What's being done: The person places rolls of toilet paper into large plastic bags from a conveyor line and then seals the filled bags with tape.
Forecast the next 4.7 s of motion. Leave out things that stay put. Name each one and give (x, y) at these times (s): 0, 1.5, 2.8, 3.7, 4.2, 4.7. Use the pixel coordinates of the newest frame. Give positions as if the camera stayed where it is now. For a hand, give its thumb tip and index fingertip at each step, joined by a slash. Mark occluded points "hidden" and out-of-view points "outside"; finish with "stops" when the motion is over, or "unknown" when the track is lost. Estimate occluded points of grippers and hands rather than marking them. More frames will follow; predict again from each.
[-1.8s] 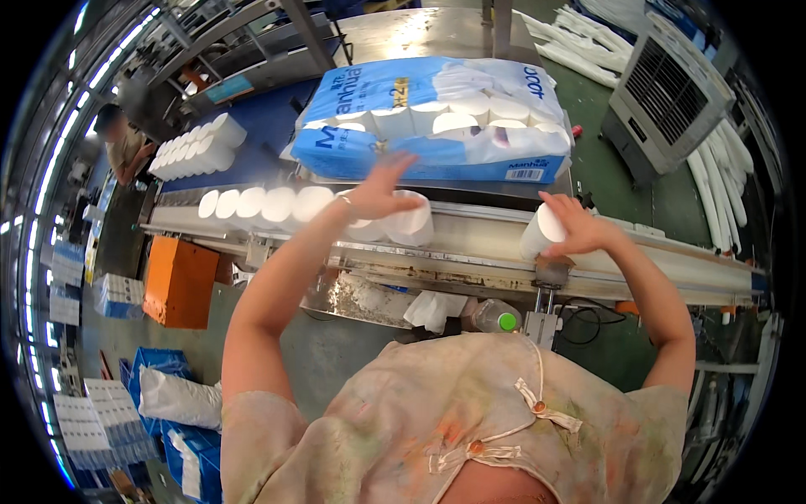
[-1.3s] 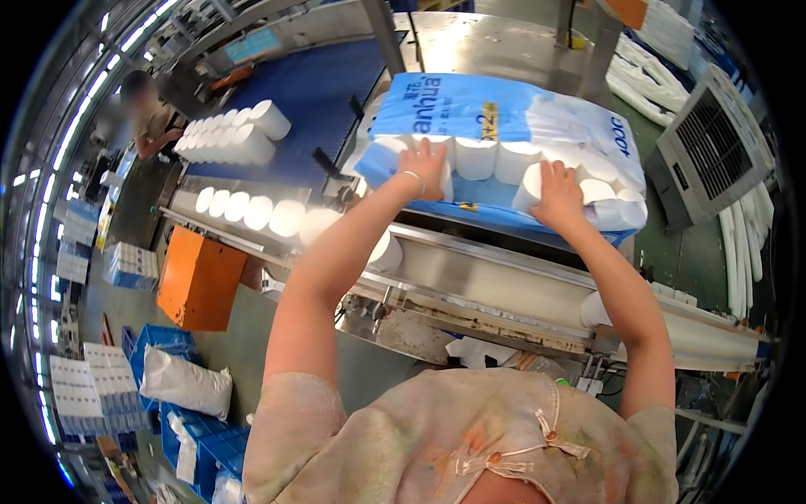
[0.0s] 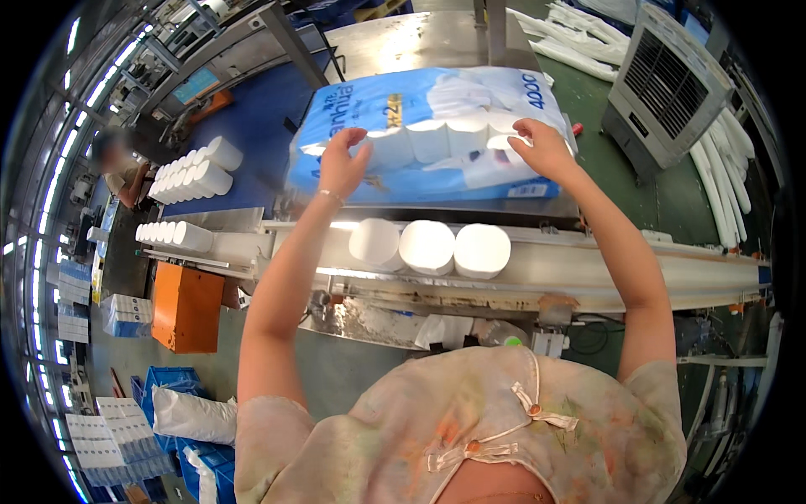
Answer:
white toilet paper roll: (355, 154) (376, 247) hidden hidden hidden hidden
white toilet paper roll: (506, 149) (443, 248) hidden hidden hidden hidden
white toilet paper roll: hidden hidden (492, 244) (466, 251) hidden hidden
white toilet paper roll: hidden hidden (498, 143) (584, 264) (602, 253) (561, 255)
white toilet paper roll: hidden hidden hidden (480, 145) (551, 238) (514, 252)
left hand: (374, 154)/(360, 132) (362, 265)/(382, 208) (470, 266)/(473, 207) (460, 161)/(489, 121) (529, 258)/(527, 194) (491, 218)/(487, 169)
right hand: (504, 155)/(513, 132) (460, 239)/(454, 188) (513, 172)/(525, 135) (602, 289)/(590, 245) (611, 270)/(614, 219) (544, 238)/(542, 193)

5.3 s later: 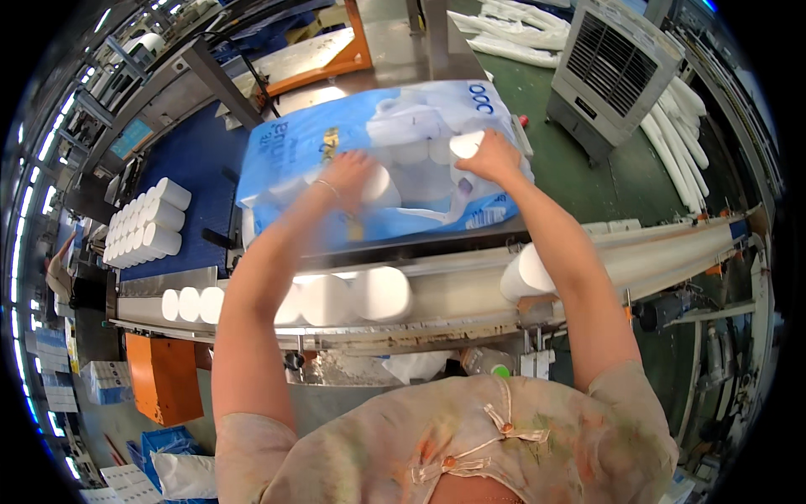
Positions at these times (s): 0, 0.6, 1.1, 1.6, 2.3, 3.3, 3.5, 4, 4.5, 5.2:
blue plastic toilet paper bag: (382, 157) (382, 157) (383, 163) (373, 168) (375, 197) (378, 171) (387, 165) stops
white toilet paper roll: (375, 186) (476, 274) (373, 292) hidden hidden hidden hidden hidden hidden hidden
white toilet paper roll: (469, 151) (568, 258) (571, 270) (571, 270) hidden hidden hidden hidden hidden hidden
white toilet paper roll: hidden hidden hidden hidden (438, 274) (328, 296) stops
white toilet paper roll: hidden hidden hidden (446, 151) (534, 276) (380, 295) stops
white toilet paper roll: hidden hidden hidden hidden hidden (341, 166) (348, 169) (338, 164) (403, 188) (434, 289)
white toilet paper roll: hidden hidden hidden hidden hidden (405, 149) (419, 158) (460, 115) (535, 237) (479, 288)
left hand: (360, 200)/(375, 159) (473, 307)/(468, 249) (396, 192)/(405, 175) (368, 190)/(362, 141) (423, 288)/(417, 226) (339, 143)/(331, 110) (354, 164)/(360, 148) (355, 131)/(338, 122) (391, 211)/(375, 150) (402, 205)/(392, 174)
right hand: (461, 163)/(491, 136) (587, 290)/(586, 238) (494, 169)/(486, 160) (453, 155)/(452, 114) (553, 283)/(556, 222) (402, 161)/(411, 136) (422, 177)/(435, 149) (467, 109)/(492, 111) (552, 251)/(559, 192) (480, 311)/(468, 261)

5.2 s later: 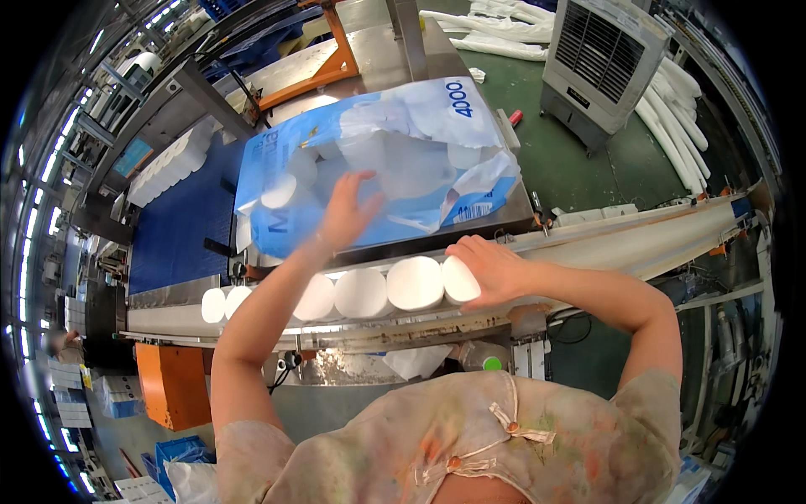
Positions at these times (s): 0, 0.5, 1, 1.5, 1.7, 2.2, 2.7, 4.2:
white toilet paper roll: hidden hidden (527, 209) (517, 260) (517, 260) (517, 260) (517, 260) hidden
white toilet paper roll: hidden hidden (582, 208) (572, 255) (567, 253) (567, 253) (567, 253) hidden
white toilet paper roll: hidden hidden hidden hidden hidden hidden (369, 159) (300, 276)
white toilet paper roll: hidden hidden hidden hidden hidden (422, 91) (430, 135) (339, 274)
left hand: (382, 204)/(371, 175) (373, 163)/(367, 143) (524, 239)/(506, 171) (488, 215)/(475, 173) (369, 172)/(362, 156) (377, 134)/(368, 114) (368, 179)/(349, 136) (481, 429)/(539, 388)
right hand: (469, 303)/(452, 254) (439, 128)/(461, 118) (604, 222)/(594, 170) (555, 249)/(535, 214) (454, 183)/(447, 179) (456, 107)/(453, 79) (465, 170)/(456, 119) (464, 136)/(460, 123)

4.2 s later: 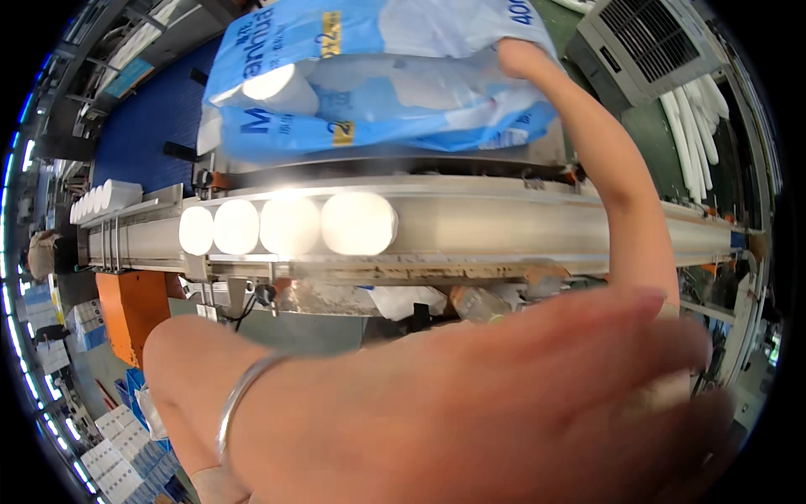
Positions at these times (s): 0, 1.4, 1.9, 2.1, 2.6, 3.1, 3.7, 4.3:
blue plastic toilet paper bag: (384, 78) (384, 78) (376, 66) stops
white toilet paper roll: hidden (461, 224) (439, 228) stops
white toilet paper roll: (280, 91) (280, 91) (296, 84) (279, 105) (281, 122) (333, 100) (497, 211) (485, 210)
white toilet paper roll: hidden hidden hidden hidden (345, 71) (407, 62) (571, 213) (547, 214)
left hand: (563, 481)/(643, 452) (353, 243)/(368, 180) (306, 95)/(309, 49) (267, 129)/(281, 72) (282, 148)/(288, 99) (311, 86)/(268, 63) (483, 238)/(528, 196) (303, 116)/(306, 104)
right hand: (500, 55)/(497, 40) (473, 250)/(457, 188) (331, 53)/(332, 26) (284, 77)/(297, 54) (340, 73)/(355, 49) (405, 89)/(418, 36) (583, 243)/(583, 188) (409, 103)/(397, 97)

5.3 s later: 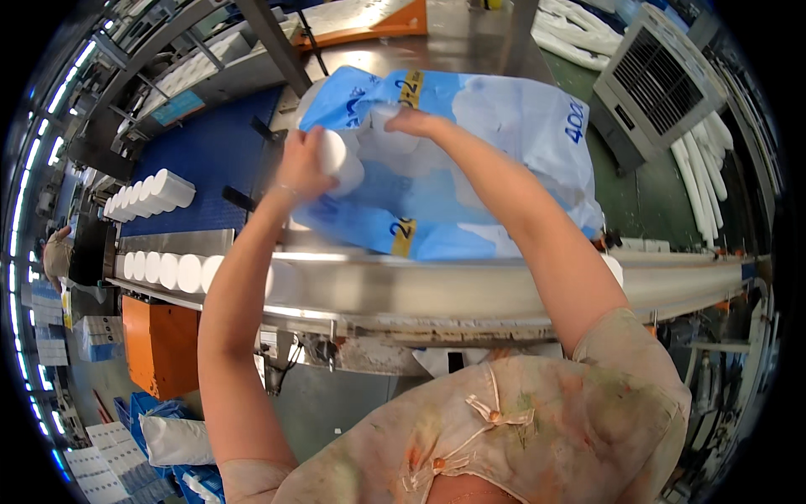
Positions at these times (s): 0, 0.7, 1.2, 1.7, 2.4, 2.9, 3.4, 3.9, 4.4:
blue plastic toilet paper bag: (447, 164) (462, 161) (462, 161) (462, 161) (459, 152) (463, 183) (448, 182) (200, 337) outside
white toilet paper roll: (338, 161) (380, 272) (549, 292) (362, 289) hidden hidden hidden hidden hidden
white toilet paper roll: hidden (413, 170) (642, 299) (325, 287) (325, 287) (325, 287) hidden hidden hidden
white toilet paper roll: hidden hidden hidden hidden (356, 153) (445, 293) (377, 304) hidden hidden
white toilet paper roll: hidden hidden hidden hidden (383, 121) (542, 292) (439, 303) hidden hidden
left hand: (334, 183)/(319, 127) (371, 298)/(356, 229) (508, 312)/(519, 243) (379, 241)/(372, 193) (342, 177)/(349, 126) (423, 310)/(430, 254) (357, 330)/(326, 303) outside outside
right hand: (384, 133)/(394, 117) (405, 181)/(410, 157) (635, 287)/(648, 237) (478, 251)/(461, 209) (366, 116)/(359, 101) (559, 300)/(554, 248) (488, 212)/(456, 165) (258, 383)/(245, 377) outside

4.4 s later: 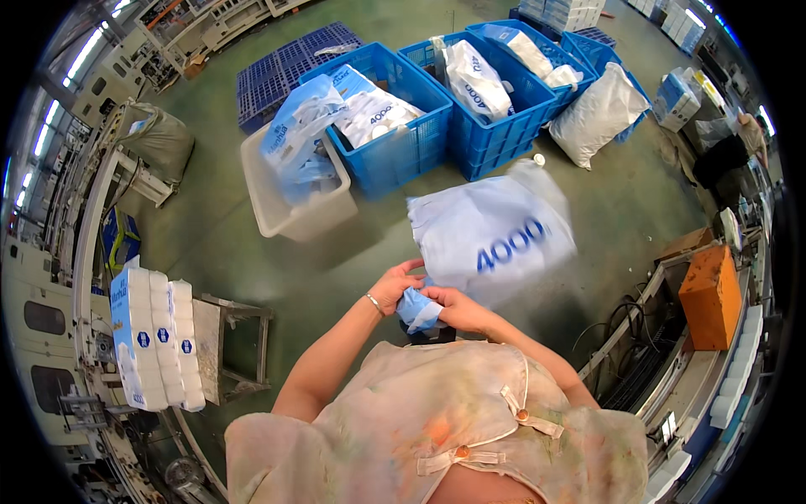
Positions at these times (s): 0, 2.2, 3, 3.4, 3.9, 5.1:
blue plastic toilet paper bag: (485, 239) (306, 8) hidden hidden hidden hidden
blue and white plastic toilet paper bag: (371, 111) (342, 28) (697, 468) hidden hidden outside
left hand: (420, 278)/(426, 261) (339, 67)/(350, 70) unknown
right hand: (422, 309)/(414, 302) (363, 8)/(359, 10) unknown

